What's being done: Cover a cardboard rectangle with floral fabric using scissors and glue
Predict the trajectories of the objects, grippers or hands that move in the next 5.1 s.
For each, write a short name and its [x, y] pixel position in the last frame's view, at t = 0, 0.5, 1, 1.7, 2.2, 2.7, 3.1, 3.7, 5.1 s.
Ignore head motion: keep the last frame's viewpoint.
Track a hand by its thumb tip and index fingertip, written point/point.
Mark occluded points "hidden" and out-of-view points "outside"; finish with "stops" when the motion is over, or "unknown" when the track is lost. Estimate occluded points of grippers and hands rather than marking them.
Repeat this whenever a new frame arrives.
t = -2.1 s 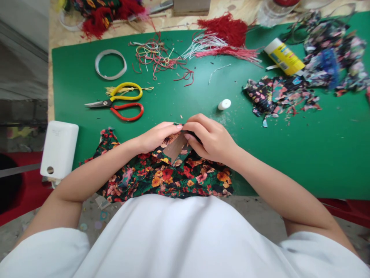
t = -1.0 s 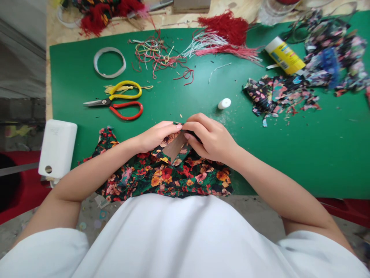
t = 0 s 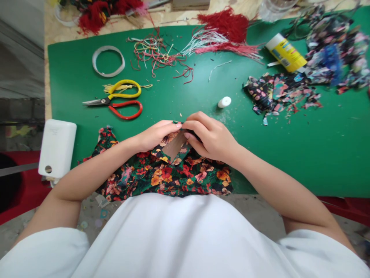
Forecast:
left hand: [186, 124]/[186, 136] [186, 124]/[183, 135] [186, 124]/[184, 136] [185, 124]/[185, 136] [186, 124]/[184, 136] [185, 125]/[183, 137] [181, 128]/[179, 137] [184, 131]/[188, 136] [185, 131]/[189, 127]
right hand: [187, 134]/[180, 128] [187, 134]/[180, 127] [187, 135]/[180, 127] [187, 134]/[180, 128] [186, 134]/[180, 127] [186, 134]/[181, 127] [187, 135]/[181, 129] [190, 133]/[185, 132] [192, 127]/[194, 132]

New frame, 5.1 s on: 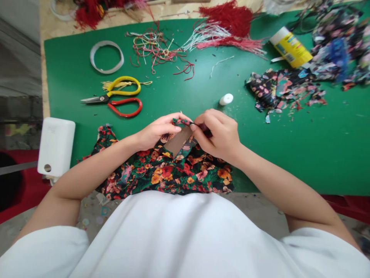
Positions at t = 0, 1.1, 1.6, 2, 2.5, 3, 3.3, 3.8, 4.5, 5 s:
cardboard rectangle wrapped in floral fabric: [179, 140] [181, 142] [180, 141] [177, 142] [177, 148] [178, 149] [178, 150] [181, 150] [180, 131] [191, 119]
small white glue bottle: [226, 100] [220, 110] [199, 130] [191, 137] [189, 138] [188, 138] [188, 140] [196, 136] [220, 102] [221, 101]
left hand: [186, 128]/[189, 125] [189, 131]/[189, 129] [186, 131]/[192, 129] [182, 117]/[199, 132] [188, 122]/[204, 137] [186, 126]/[204, 139] [185, 128]/[203, 140] [183, 126]/[200, 134] [171, 108]/[183, 108] [167, 106]/[185, 91]
right hand: [193, 125]/[195, 129] [214, 111]/[222, 111] [193, 136]/[199, 129] [187, 144]/[189, 139] [185, 144]/[191, 143] [185, 143]/[191, 147] [184, 146]/[191, 148] [192, 138]/[201, 140] [217, 104]/[213, 93] [197, 124]/[202, 130]

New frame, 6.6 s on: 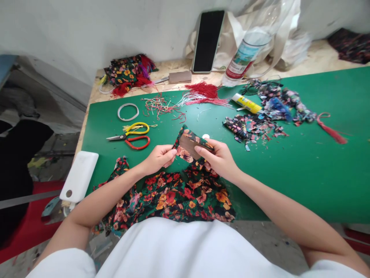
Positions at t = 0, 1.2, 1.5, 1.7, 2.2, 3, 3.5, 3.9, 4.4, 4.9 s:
cardboard rectangle wrapped in floral fabric: [191, 147] [188, 156] [173, 161] [175, 171] [178, 175] [178, 176] stops
small white glue bottle: [206, 137] [206, 137] [206, 137] [205, 139] [202, 142] [188, 162] [189, 158] [187, 164] stops
left hand: [179, 149]/[170, 161] [176, 144]/[174, 150] [175, 141]/[174, 146] [184, 155]/[180, 150] [184, 165]/[183, 162] [182, 167]/[183, 163] [182, 166]/[183, 163] [183, 167]/[183, 162] [184, 167]/[183, 157] [183, 166]/[182, 157]
right hand: [193, 148]/[197, 152] [187, 163]/[192, 169] [194, 151]/[201, 147] [200, 141]/[206, 132] [197, 144]/[201, 142] [187, 165]/[188, 163] [190, 161]/[188, 158] [188, 166]/[186, 167] [189, 167]/[188, 169] [189, 166]/[190, 167]

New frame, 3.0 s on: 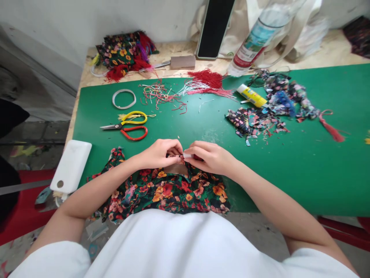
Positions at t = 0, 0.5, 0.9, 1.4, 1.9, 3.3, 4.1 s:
cardboard rectangle wrapped in floral fabric: [176, 168] [176, 168] [174, 169] [173, 169] [173, 169] [180, 159] [179, 157]
small white glue bottle: [187, 155] [190, 151] [186, 157] [185, 158] [186, 158] [203, 135] [202, 136]
left hand: [180, 159]/[182, 156] [181, 159]/[182, 155] [182, 160]/[182, 155] [182, 160]/[182, 149] [182, 159]/[181, 150] [183, 148]/[178, 142] [183, 146]/[179, 142]
right hand: [187, 158]/[187, 156] [189, 154]/[188, 151] [187, 159]/[185, 160] [188, 160]/[186, 162] [188, 159]/[189, 160] [200, 137]/[199, 135] [186, 153]/[194, 157]

